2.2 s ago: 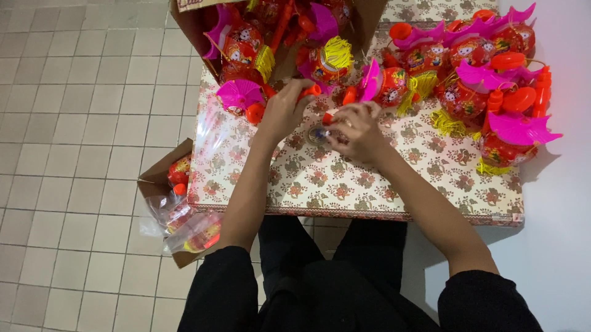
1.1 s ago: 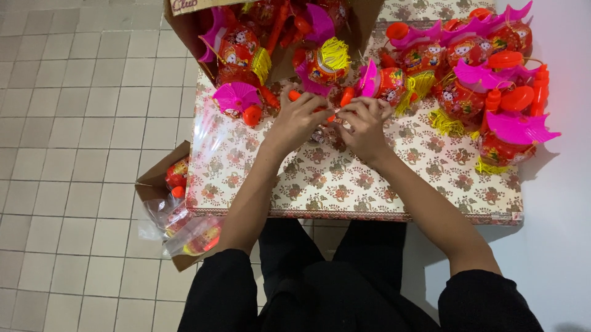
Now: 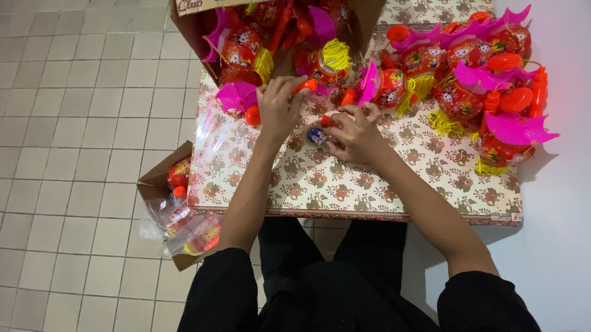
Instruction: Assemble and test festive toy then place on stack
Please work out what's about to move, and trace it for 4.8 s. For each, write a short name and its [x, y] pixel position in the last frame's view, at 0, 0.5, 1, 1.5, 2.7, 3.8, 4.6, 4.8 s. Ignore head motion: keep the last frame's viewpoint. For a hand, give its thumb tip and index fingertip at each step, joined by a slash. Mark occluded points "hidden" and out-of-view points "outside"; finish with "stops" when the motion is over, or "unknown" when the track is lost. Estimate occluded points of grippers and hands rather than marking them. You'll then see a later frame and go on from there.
orange lantern handle: [302, 89] [309, 109] [323, 112] [326, 115] [330, 111] [335, 111] [341, 113] [326, 92]
left hand: [308, 89]/[307, 79] [322, 110]/[320, 105] [327, 110]/[326, 109] [327, 113]/[328, 109] [330, 119]/[329, 104] [331, 118]/[331, 108] [342, 120]/[330, 115] [323, 99]/[326, 92]
right hand: [330, 142]/[328, 131] [337, 123]/[335, 117] [338, 116]/[336, 107] [338, 122]/[337, 110] [346, 115]/[347, 104] [347, 116]/[348, 103] [348, 117]/[351, 103] [390, 93]/[392, 71]

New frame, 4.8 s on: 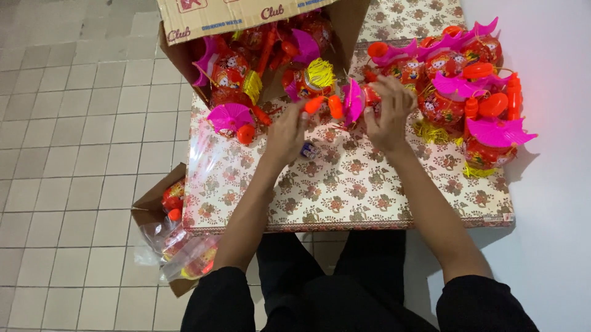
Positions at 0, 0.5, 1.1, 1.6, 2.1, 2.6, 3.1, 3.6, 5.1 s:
red toy lantern with pink roof: [366, 98] [362, 103] [347, 114] [345, 105] [345, 107] [360, 110] [396, 119] [433, 119] [461, 111]
orange lantern handle: [310, 108] [298, 102] [302, 100] [302, 108] [308, 106] [328, 101] [371, 108] [406, 119] [434, 131]
left hand: [308, 115]/[310, 107] [290, 102]/[297, 90] [302, 104]/[305, 86] [301, 112]/[310, 91] [314, 105]/[309, 82] [360, 141]/[333, 82] [398, 146]/[374, 89] [421, 139]/[407, 91] [440, 133]/[428, 108]
right hand: [370, 106]/[370, 85] [347, 117]/[366, 87] [365, 109]/[353, 94] [349, 112]/[356, 95] [368, 99]/[363, 96] [368, 121]/[384, 97] [418, 119]/[431, 92] [489, 112]/[491, 108] [448, 141]/[458, 134]

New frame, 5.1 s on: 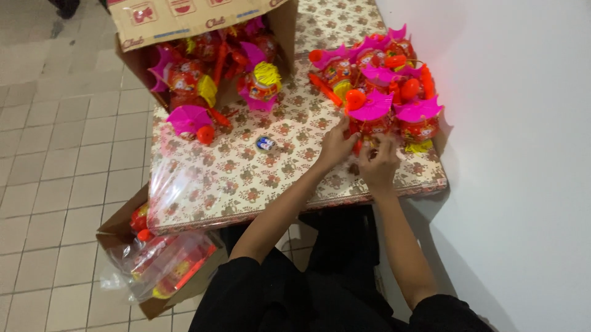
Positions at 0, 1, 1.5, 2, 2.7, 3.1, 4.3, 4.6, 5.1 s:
red toy lantern with pink roof: [371, 114] [364, 114] [332, 121] stops
orange lantern handle: [354, 134] [352, 139] [337, 141] [320, 144] stops
red toy lantern with pink roof: [262, 84] [262, 84] [262, 84] [254, 85] [232, 81] [220, 82] [188, 88] [193, 85] [183, 84]
orange lantern handle: hidden hidden hidden hidden hidden hidden [258, 98] [261, 107] [272, 113]
left hand: [363, 136]/[352, 116] [363, 131]/[360, 116] [314, 129]/[314, 126] [261, 105]/[236, 66] [220, 91]/[212, 84] [199, 97]/[208, 91] [168, 111]/[185, 92] [171, 101]/[198, 89] [164, 99]/[181, 81]
right hand: [368, 141]/[375, 134] [359, 141]/[368, 125] [328, 139]/[329, 133] [271, 119]/[275, 121] [261, 120]/[269, 97] [238, 116]/[244, 89] [259, 110]/[253, 102] [268, 102]/[265, 94] [271, 95]/[266, 82]

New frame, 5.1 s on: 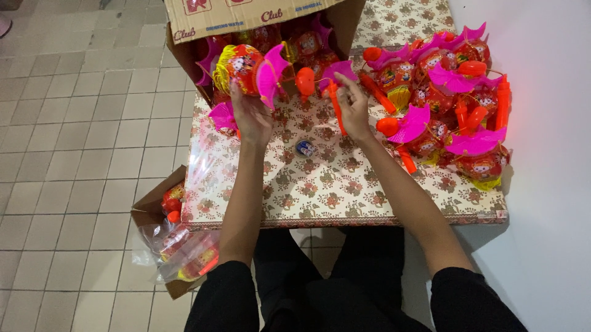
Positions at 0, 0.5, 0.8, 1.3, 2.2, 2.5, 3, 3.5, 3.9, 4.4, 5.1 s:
red toy lantern with pink roof: [249, 70] [235, 70] [249, 71] [288, 96] [287, 98] [280, 92] stops
orange lantern handle: [337, 109] [329, 104] [337, 102] [336, 116] [339, 113] [334, 120] [330, 115] [331, 115] [331, 118] [323, 115] [326, 114]
left hand: [232, 85]/[249, 67] [219, 88]/[232, 70] [228, 83]/[242, 65] [287, 89]/[281, 92] [289, 93]/[283, 87] [331, 129]/[331, 112] [321, 118]/[320, 108] [321, 116]/[320, 107] [318, 112]/[313, 115] [314, 106]/[303, 121] [320, 113]/[314, 111]
right hand: [339, 89]/[336, 73] [322, 108]/[327, 99] [326, 104]/[327, 103] [338, 120]/[333, 117] [338, 112]/[334, 116] [338, 117]/[344, 131] [322, 124]/[324, 106] [322, 120]/[323, 107] [323, 126]/[325, 111] [318, 121]/[318, 108] [324, 119]/[324, 109]

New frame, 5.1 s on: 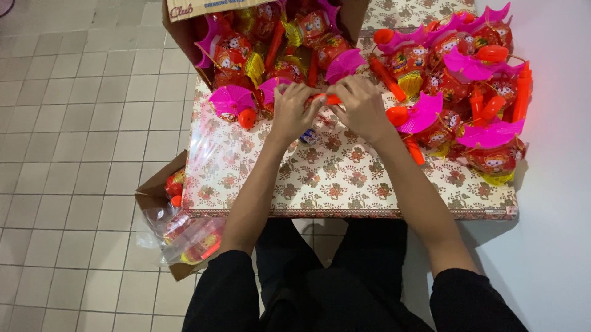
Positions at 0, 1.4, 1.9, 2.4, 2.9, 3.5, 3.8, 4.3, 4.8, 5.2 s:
orange lantern handle: [332, 100] [339, 95] [277, 75] [301, 81] [313, 87] [315, 87] [318, 90] [318, 91] [323, 94] [328, 93]
blue and white battery: [307, 137] [307, 137] [307, 137] [306, 136] [338, 94] [334, 97] [328, 102] [340, 87] [338, 91] [336, 85]
blue and white battery: [309, 134] [309, 134] [309, 134] [308, 131] [341, 79] [336, 84] [331, 88] hidden hidden hidden
left hand: [326, 98]/[320, 96] [332, 108]/[327, 91] [278, 81]/[279, 60] [304, 82]/[308, 78] [315, 95]/[316, 77] [313, 95]/[318, 78] [318, 96]/[323, 81] [319, 97]/[326, 82] [325, 103]/[329, 85] [332, 103]/[324, 90]
right hand: [331, 105]/[331, 94] [327, 92]/[335, 82] [311, 158]/[313, 116] [323, 128]/[319, 127] [348, 80]/[348, 72] [341, 87]/[341, 77] [333, 92]/[332, 80] [357, 80]/[363, 78] [333, 92]/[343, 89] [329, 93]/[325, 82]

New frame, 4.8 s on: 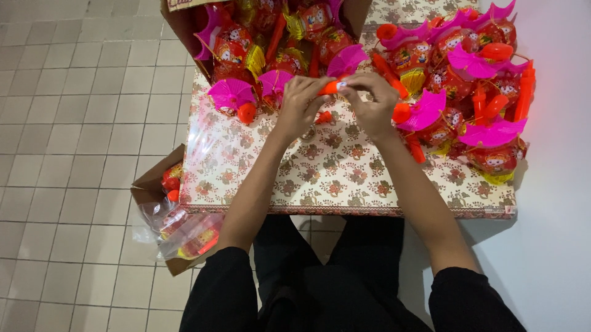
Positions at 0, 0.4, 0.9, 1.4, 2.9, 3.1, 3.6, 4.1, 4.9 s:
orange lantern handle: [326, 89] [331, 87] [373, 75] [344, 90] [335, 99] [339, 97] [338, 86] [333, 85] [329, 83]
blue and white battery: [342, 86] [340, 79] [380, 53] hidden hidden hidden hidden hidden hidden
left hand: [328, 97]/[332, 79] [335, 98]/[327, 85] [335, 116]/[320, 111] [328, 97]/[329, 83] [327, 106]/[330, 92] [324, 99]/[327, 90] [322, 94]/[322, 81] [319, 93]/[319, 79] [304, 88]/[305, 75]
right hand: [337, 86]/[347, 83] [333, 87]/[329, 77] [382, 59]/[370, 53] [330, 96]/[332, 82] [339, 96]/[332, 90] [343, 88]/[343, 76] [366, 66]/[356, 68] [358, 68]/[355, 81] [340, 82]/[343, 78]

